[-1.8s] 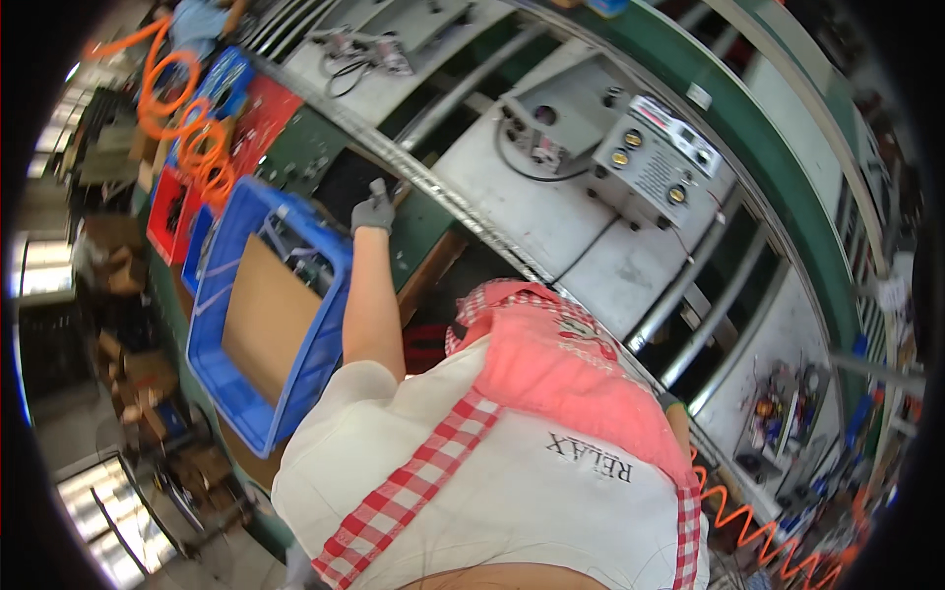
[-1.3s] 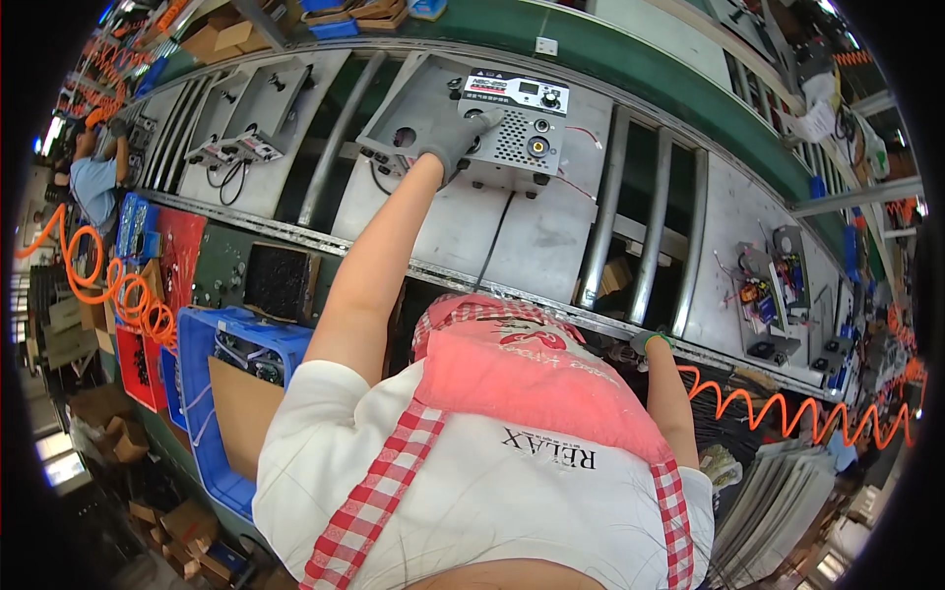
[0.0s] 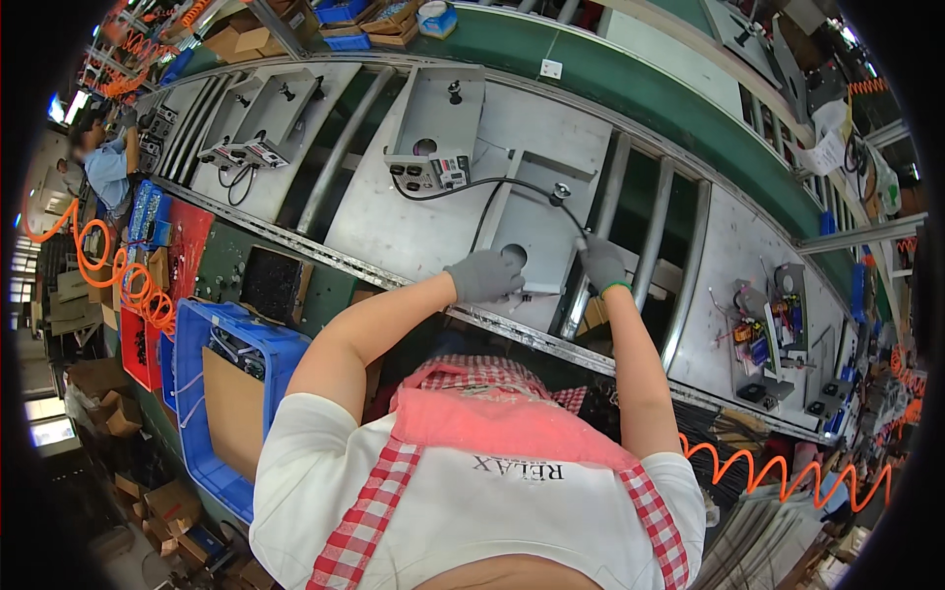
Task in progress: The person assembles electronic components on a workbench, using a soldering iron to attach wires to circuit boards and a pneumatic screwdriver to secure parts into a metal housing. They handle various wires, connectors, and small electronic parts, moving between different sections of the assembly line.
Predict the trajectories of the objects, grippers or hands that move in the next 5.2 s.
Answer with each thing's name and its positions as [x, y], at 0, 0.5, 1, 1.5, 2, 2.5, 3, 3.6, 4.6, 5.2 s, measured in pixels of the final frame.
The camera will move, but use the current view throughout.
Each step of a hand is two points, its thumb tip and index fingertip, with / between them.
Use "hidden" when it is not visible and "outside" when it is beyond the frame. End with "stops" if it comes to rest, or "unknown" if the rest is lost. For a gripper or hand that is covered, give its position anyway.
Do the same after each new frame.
gray metal welder housing: [534, 239] [544, 176] [544, 176] [544, 176] [544, 176] [544, 176] [550, 171] [522, 169] [329, 118] [329, 118]
gray metal welder housing: [436, 130] [436, 130] [436, 130] [436, 130] [436, 130] [436, 130] [435, 110] [411, 125] [289, 97] [289, 97]
pair of black power cords: [509, 183] [436, 262] [429, 272] [440, 258] [438, 225] [455, 213] [462, 213] [462, 213] [462, 213] hidden
white pallet board: [458, 214] [458, 214] [458, 214] [458, 214] [458, 214] [458, 214] [458, 214] [458, 214] [353, 160] [303, 138]
left hand: [508, 289]/[514, 279] [457, 285]/[458, 272] [426, 303]/[420, 277] [465, 271]/[460, 261] [451, 261]/[441, 259] [423, 266]/[431, 253] [463, 162]/[453, 159] [442, 188]/[437, 179] [390, 262]/[380, 244] [429, 215]/[425, 204]
right hand: [581, 241]/[590, 235] [465, 330]/[465, 334] [438, 328]/[442, 320] [552, 254]/[565, 241] [510, 112]/[511, 113] [523, 100]/[509, 93] [579, 203]/[595, 196] [540, 216]/[558, 188] [351, 171]/[308, 142] [312, 211]/[300, 180]

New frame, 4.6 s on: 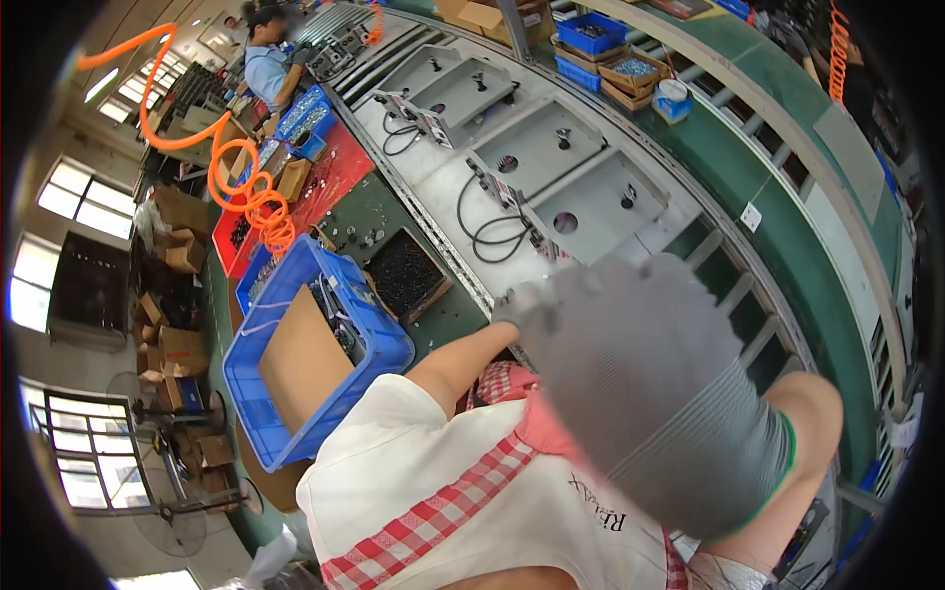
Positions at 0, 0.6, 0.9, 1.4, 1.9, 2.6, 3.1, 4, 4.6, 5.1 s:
white pallet board: [539, 214] [470, 151] stops
white pallet board: [788, 513] [788, 513] [788, 513] [769, 551] [756, 539] [759, 526] [747, 479] [631, 300] stops
metal chassis with circuit board: [755, 547] [755, 547] [755, 547] [755, 547] [755, 547] [755, 547] [755, 547] [680, 433] [621, 321] [579, 268]
metal chassis with circuit board: [790, 545] [790, 545] [790, 545] [790, 545] [790, 545] [790, 545] [790, 545] [734, 421] [727, 342] [697, 327]
left hand: [521, 322]/[520, 299] [580, 305]/[581, 290] [644, 418]/[647, 405] [679, 524]/[687, 524] [674, 509]/[683, 509] [673, 524]/[680, 522] [655, 498]/[665, 494] [628, 469]/[632, 454] [616, 399]/[619, 389] [538, 320]/[543, 316]
right hand: [602, 370]/[579, 313] [541, 373]/[542, 329] [592, 498]/[609, 481] [442, 510]/[439, 509] [482, 534]/[480, 532] [483, 525]/[483, 521] [489, 531]/[488, 526] [685, 520]/[704, 511] [672, 400]/[677, 377] [642, 389]/[646, 379]

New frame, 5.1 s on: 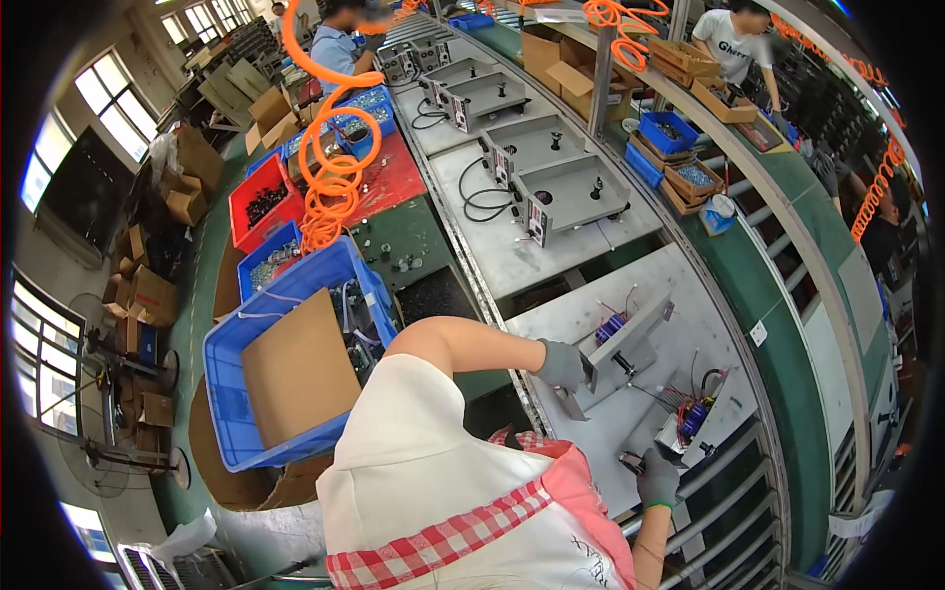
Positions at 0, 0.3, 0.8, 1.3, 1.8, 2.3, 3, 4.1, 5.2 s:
metal chassis with circuit board: [613, 351] [620, 351] [649, 380] [666, 413] [664, 425] [672, 443] stops
metal chassis with circuit board: [691, 425] [670, 435] [671, 466] [679, 481] [694, 505] stops
left hand: [561, 389]/[565, 387] [575, 405]/[578, 402] [580, 409]/[586, 413] [606, 454]/[613, 447] [643, 431]/[634, 404] [625, 420]/[610, 399] [621, 581]/[631, 573] outside outside
right hand: [641, 471]/[646, 463] [611, 472]/[618, 464] [666, 500]/[690, 488] [690, 489]/[710, 486] [600, 574]/[607, 573] outside outside outside outside

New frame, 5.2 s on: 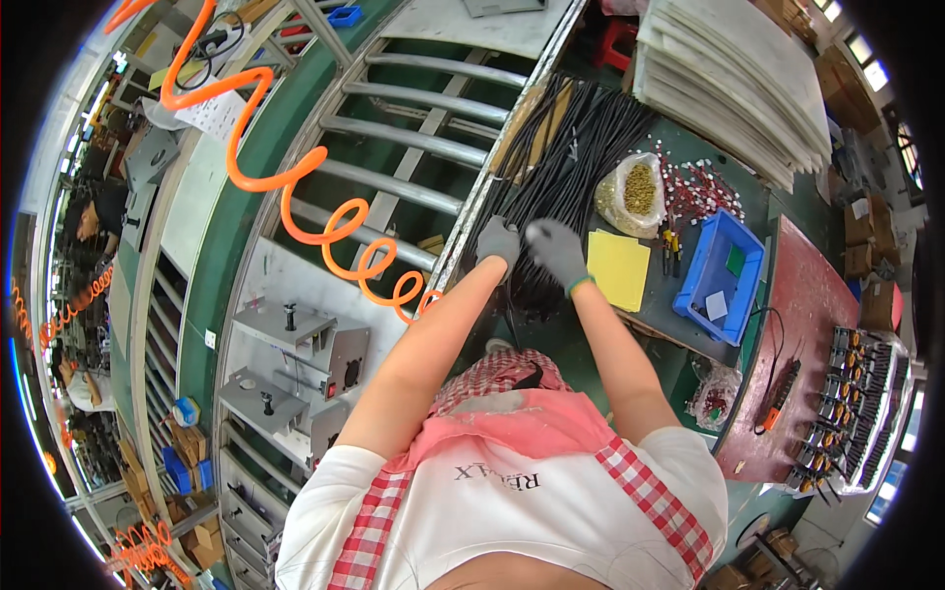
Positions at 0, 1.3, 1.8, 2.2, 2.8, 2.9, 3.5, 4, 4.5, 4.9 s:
black cable with blue wire ends: [509, 280] [509, 324] [474, 385] [291, 471] [309, 447] [312, 446] [319, 445] [316, 441] [317, 450] [321, 452]
black cable with blue wire ends: [515, 280] [522, 316] [514, 352] [315, 440] [331, 425] [335, 427] [342, 434] [343, 430] [340, 439] [341, 442]
left hand: [513, 226]/[504, 223] [479, 380]/[486, 378] [434, 414]/[431, 406] [329, 445]/[308, 437] [313, 444]/[323, 436] [315, 445]/[325, 438] [327, 437]/[328, 443] [304, 440]/[321, 442] [324, 434]/[326, 430] [333, 438]/[329, 430]
right hand: [531, 229]/[532, 233] [580, 193]/[555, 190] [674, 240]/[549, 170] [308, 438]/[313, 446] [327, 436]/[338, 436] [331, 439]/[341, 437] [336, 441]/[346, 434] [334, 436]/[345, 431] [341, 446]/[346, 439] [337, 448]/[347, 440]

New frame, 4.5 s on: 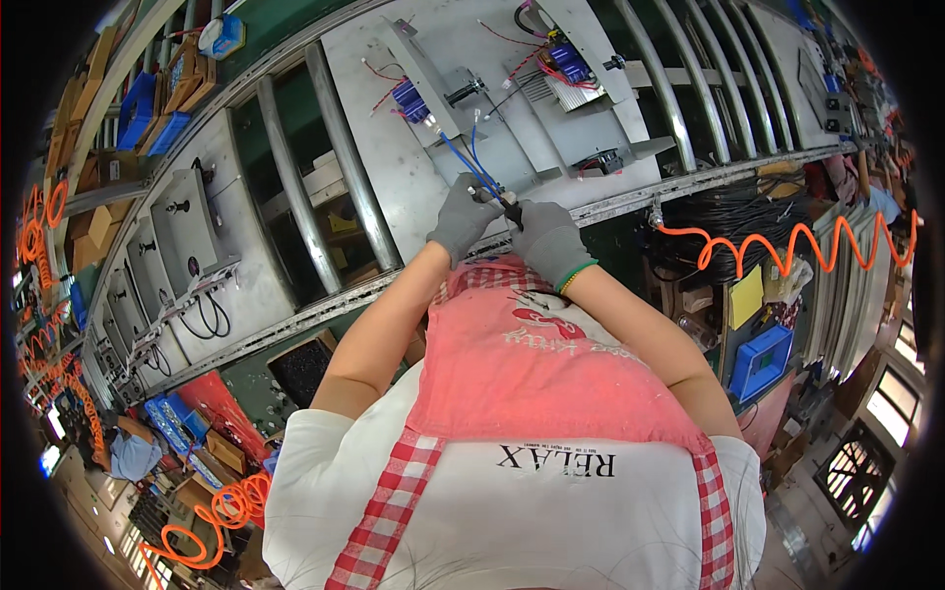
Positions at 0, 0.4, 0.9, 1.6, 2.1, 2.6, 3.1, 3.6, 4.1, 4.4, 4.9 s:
metal chassis with circuit board: [440, 115] [435, 117] [433, 124] [431, 126] [438, 135] stops
metal chassis with circuit board: [579, 86] [579, 86] [579, 86] [579, 86] [579, 86] [570, 81] [566, 86] [558, 84] [558, 77] [561, 76] [555, 103]
black cable with blue wire ends: [506, 208] [501, 213] [503, 228] [478, 221] stops
black cable with blue wire ends: [517, 215] [513, 218] [501, 122] [452, 144] [474, 152] [641, 164] [618, 169] [605, 166] [611, 179] [618, 182] [621, 190]
left hand: [511, 194]/[495, 188] [501, 204]/[493, 190] [494, 220]/[479, 206] [455, 204]/[436, 196] [448, 187]/[396, 159] [620, 154]/[610, 140] [623, 157]/[593, 137] [617, 158]/[589, 134] [606, 165]/[603, 149] [595, 174]/[590, 160] [600, 175]/[597, 154]
right hand: [512, 223]/[522, 219] [501, 220]/[517, 222] [473, 141]/[496, 143] [453, 163]/[468, 153] [462, 165]/[475, 151] [639, 170]/[632, 170] [620, 172]/[624, 170] [609, 172]/[610, 173] [618, 158]/[621, 162] [578, 80]/[589, 62] [595, 133]/[603, 121]

